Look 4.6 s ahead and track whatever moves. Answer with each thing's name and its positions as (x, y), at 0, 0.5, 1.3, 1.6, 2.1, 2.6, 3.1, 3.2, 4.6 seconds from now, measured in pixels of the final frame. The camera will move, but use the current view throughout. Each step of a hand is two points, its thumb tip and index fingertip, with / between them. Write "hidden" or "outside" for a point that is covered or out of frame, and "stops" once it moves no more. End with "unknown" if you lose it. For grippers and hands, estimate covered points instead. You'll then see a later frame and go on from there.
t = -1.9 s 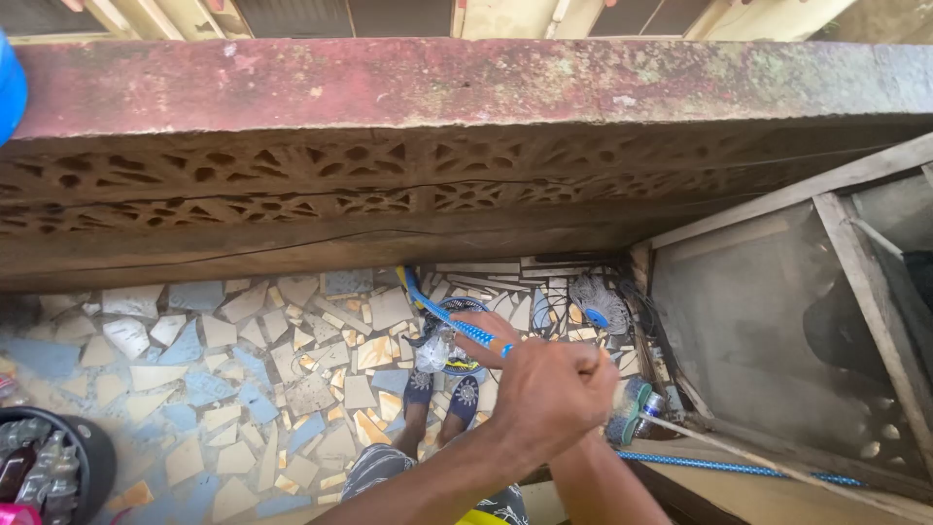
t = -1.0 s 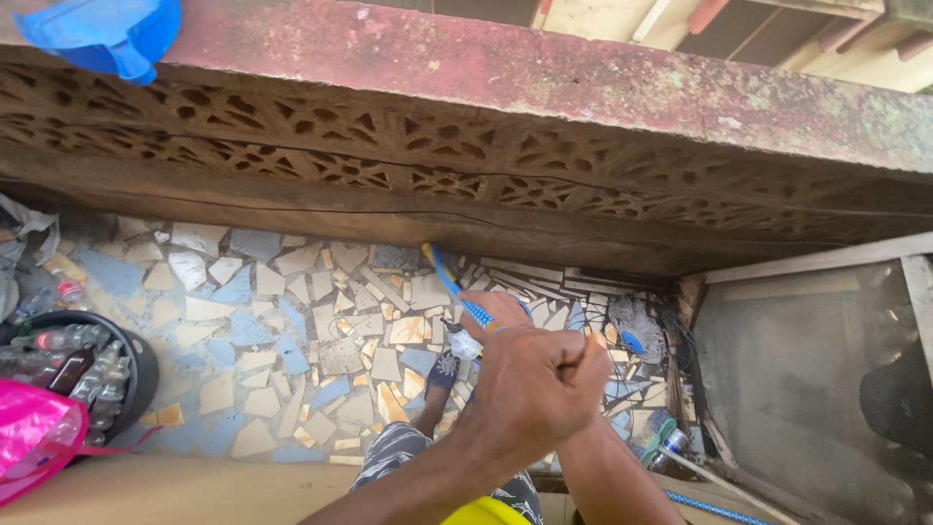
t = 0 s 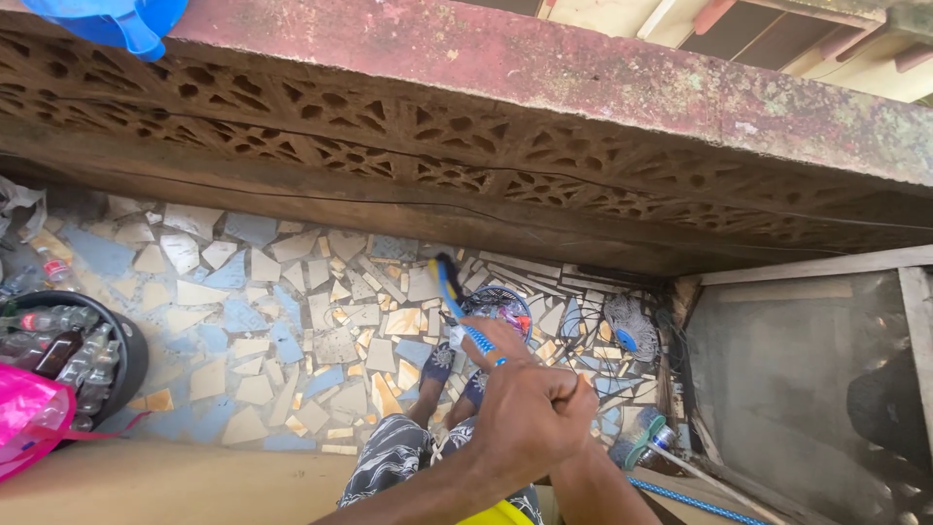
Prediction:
broom with blue dotted handle and yellow head: (468, 328) (511, 332) (583, 500) outside outside outside hidden hidden (803, 463)
left hand: (587, 385)/(556, 419) (734, 412)/(669, 456) (851, 477)/outside outside outside outside outside outside outside
right hand: (482, 349)/(468, 319) (501, 363)/(490, 319) (610, 408)/(594, 432) (682, 435)/(683, 481) (829, 458)/(815, 516) (921, 497)/outside outside outside (746, 407)/(736, 383)

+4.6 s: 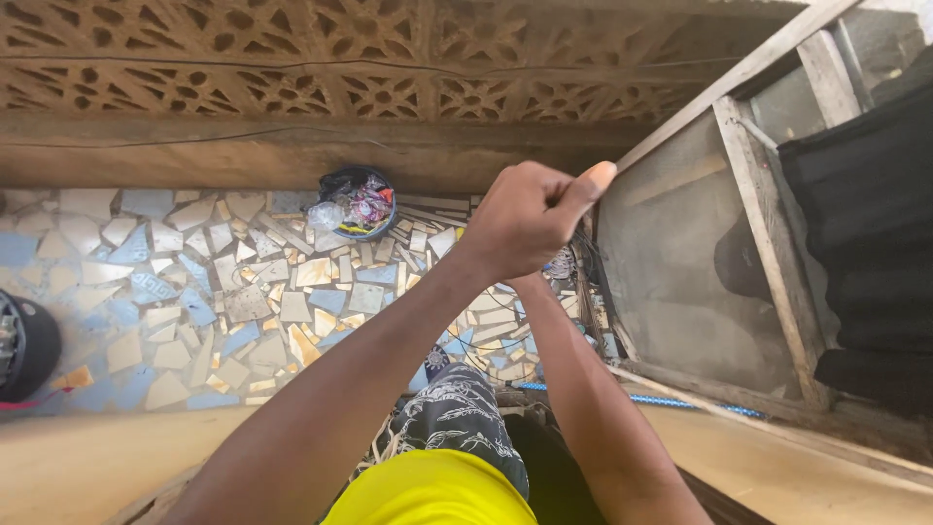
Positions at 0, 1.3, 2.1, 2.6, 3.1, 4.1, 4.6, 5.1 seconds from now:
broom with blue dotted handle and yellow head: (461, 235) (349, 380) (405, 402) (402, 442) (561, 359) (587, 359) (579, 347) (600, 352)
left hand: (606, 175)/(537, 229) (481, 356)/(434, 403) (534, 474)/(467, 500) (534, 484)/(471, 514) (635, 424)/(576, 440) (819, 443)/(725, 460) (718, 385)/(650, 412) (715, 370)/(648, 389)
right hand: (479, 229)/(477, 213) (425, 335)/(403, 329) (486, 372)/(476, 346) (472, 389)/(477, 388) (610, 376)/(582, 369) (601, 346)/(596, 342) (636, 328)/(625, 325) (641, 302)/(606, 305)

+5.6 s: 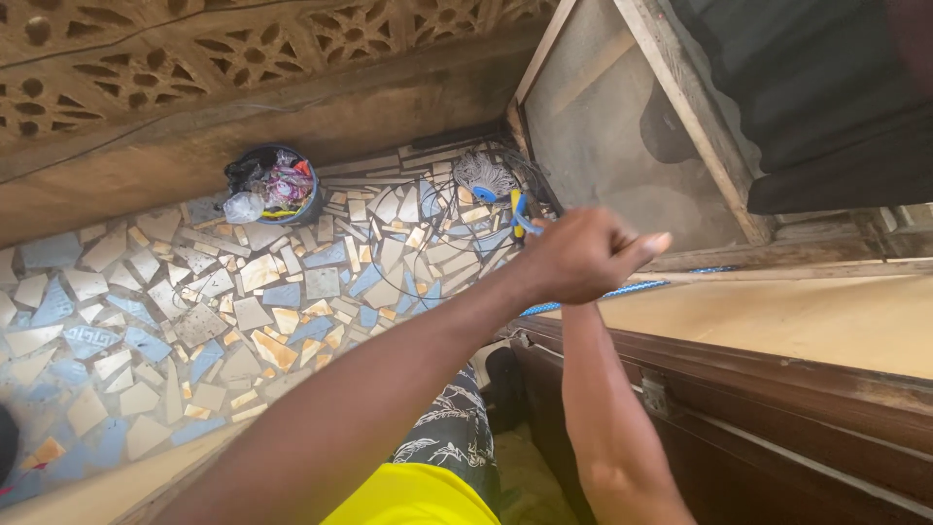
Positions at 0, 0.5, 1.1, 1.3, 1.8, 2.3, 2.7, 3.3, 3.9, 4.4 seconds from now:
broom with blue dotted handle and yellow head: (528, 225) (492, 259) (463, 292) (470, 283) (428, 319) (400, 345) (375, 328) (297, 359) (206, 419) (281, 378)
left hand: (670, 237)/(596, 276) (700, 265)/(616, 308) (627, 314)/(568, 364) (628, 318)/(556, 362) (608, 348)/(539, 402) (510, 360)/(454, 401) (506, 356)/(444, 412) (416, 329)/(365, 405) (333, 394)/(298, 472) (268, 466)/outside
right hand: (590, 238)/(556, 222) (570, 259)/(552, 239) (475, 289)/(479, 281) (487, 285)/(492, 273) (447, 314)/(455, 306) (489, 314)/(467, 300) (434, 300)/(434, 288) (348, 310)/(360, 302) (277, 338)/(270, 320) (372, 366)/(352, 391)

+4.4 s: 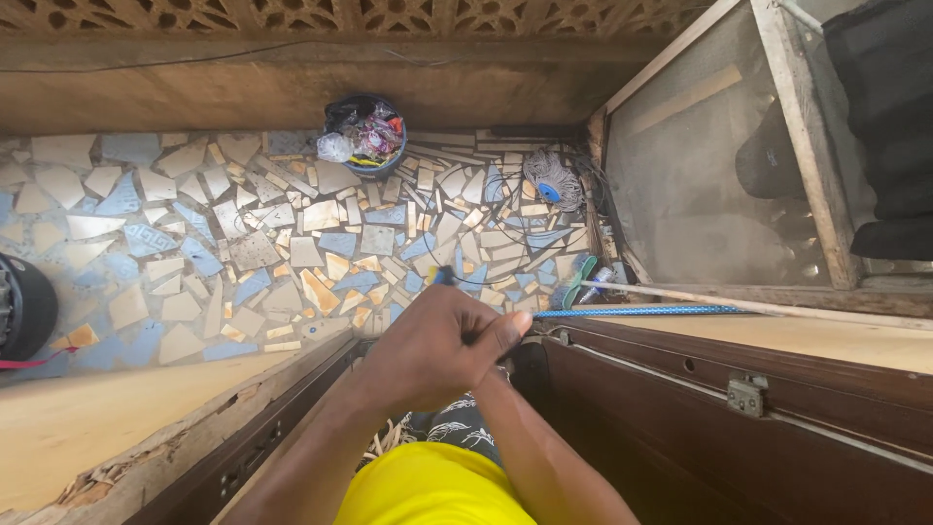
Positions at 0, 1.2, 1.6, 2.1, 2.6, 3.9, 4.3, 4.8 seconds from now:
broom with blue dotted handle and yellow head: (439, 277) (462, 280) (389, 275) (450, 215) hidden (379, 264) (389, 281) (368, 290)
left hand: (523, 318)/(476, 373) (499, 329)/(448, 380) (510, 331)/(449, 395) (506, 245)/(453, 292) (512, 153)/(459, 221) (511, 368)/(424, 381) (391, 306)/(388, 374) (339, 402)/(353, 413)
right hand: (477, 304)/(454, 322) (443, 297)/(424, 309) (468, 298)/(408, 300) (469, 229)/(436, 235) (474, 167)/(440, 177) (364, 333)/(363, 318) (323, 363)/(325, 342) (368, 343)/(372, 311)

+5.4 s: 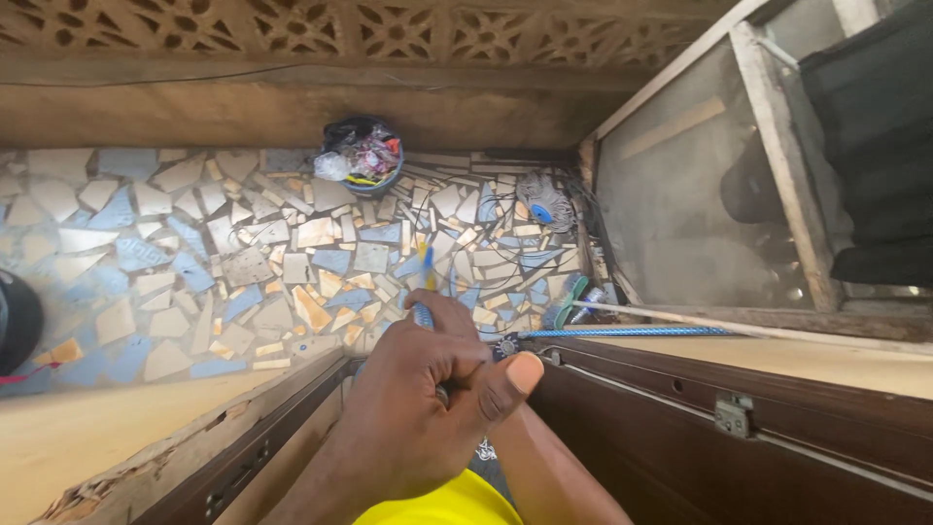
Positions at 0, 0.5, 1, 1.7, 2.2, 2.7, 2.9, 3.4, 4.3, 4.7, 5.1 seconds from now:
broom with blue dotted handle and yellow head: (427, 284) (512, 280) (611, 252) hidden hidden (499, 226) (521, 219) (501, 230) (464, 252) (419, 271) (478, 272)
left hand: (527, 371)/(450, 416) (623, 314)/(544, 359) (686, 284)/(622, 319) (698, 224)/(641, 272) (693, 187)/(640, 251) (709, 214)/(623, 277) (620, 227)/(557, 291) (569, 233)/(486, 308) (501, 294)/(452, 335) (470, 326)/(402, 369) (483, 298)/(457, 342)
right hand: (421, 335)/(415, 302) (562, 291)/(510, 303) (633, 309)/(593, 323) (584, 244)/(560, 249) (545, 221)/(530, 226) (494, 242)/(482, 253) (485, 240)/(474, 254) (566, 269)/(499, 296) (438, 285)/(428, 282) (393, 336)/(392, 312) (426, 320)/(424, 304)

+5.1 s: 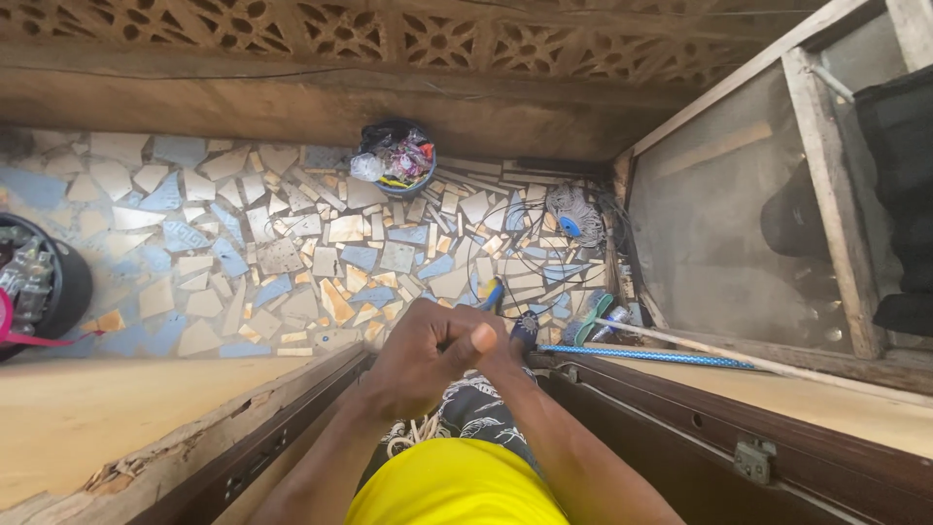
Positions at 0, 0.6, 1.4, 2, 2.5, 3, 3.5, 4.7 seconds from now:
broom with blue dotted handle and yellow head: (491, 299) (455, 293) (480, 258) (531, 201) (569, 194) (677, 126) (749, 77) (761, 101)
left hand: (490, 340)/(462, 374) (393, 354)/(435, 375) (469, 310)/(463, 341) (580, 201)/(560, 265) (699, 184)/(655, 242) (779, 125)/(742, 166) outside/(871, 112) outside
right hand: (439, 335)/(438, 319) (409, 334)/(424, 344) (440, 294)/(444, 271) (486, 248)/(486, 233) (527, 247)/(524, 232) (631, 175)/(626, 156) (700, 127)/(691, 110) (705, 148)/(698, 150)

